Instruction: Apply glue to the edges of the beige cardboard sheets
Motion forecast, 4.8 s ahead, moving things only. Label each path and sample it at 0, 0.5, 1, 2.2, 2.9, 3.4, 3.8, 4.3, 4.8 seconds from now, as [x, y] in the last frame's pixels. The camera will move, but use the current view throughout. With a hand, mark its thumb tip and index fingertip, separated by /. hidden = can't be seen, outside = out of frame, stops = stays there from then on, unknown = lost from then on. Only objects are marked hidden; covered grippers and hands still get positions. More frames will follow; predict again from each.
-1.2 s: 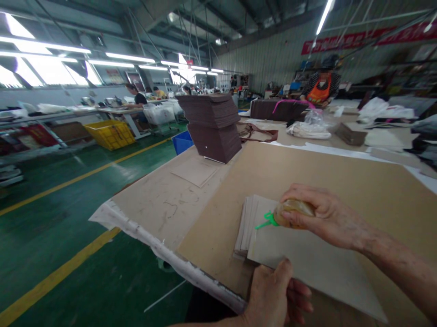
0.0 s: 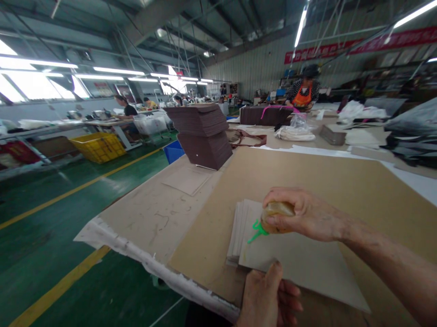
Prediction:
glue bottle with green nozzle: [276, 217] [270, 191] [278, 193] [343, 198] [305, 195] [364, 204] [389, 233] outside outside
beige cardboard sheet: [298, 252] [295, 245] [295, 247] [286, 242] stops
left hand: [279, 255]/[297, 296] [278, 258]/[295, 296] [281, 257]/[296, 293] [282, 258]/[292, 290] [280, 259]/[291, 289] [283, 259]/[290, 288] [285, 261]/[290, 286] [288, 264]/[288, 285] [286, 265]/[287, 283]
right hand: [267, 219]/[268, 217] [264, 194]/[264, 189] [269, 194]/[268, 190] [331, 199]/[334, 195] [299, 196]/[299, 193] [350, 205]/[349, 201] [373, 234]/[366, 229] [419, 280]/[409, 275] outside/[421, 281]

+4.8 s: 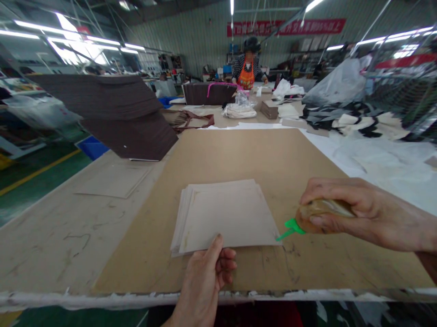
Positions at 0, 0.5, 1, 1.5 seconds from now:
glue bottle with green nozzle: [323, 216] [330, 226] [340, 228] [342, 211]
right hand: [312, 219]/[305, 214] [318, 228]/[308, 222] [331, 235]/[318, 224] [334, 209]/[332, 195]

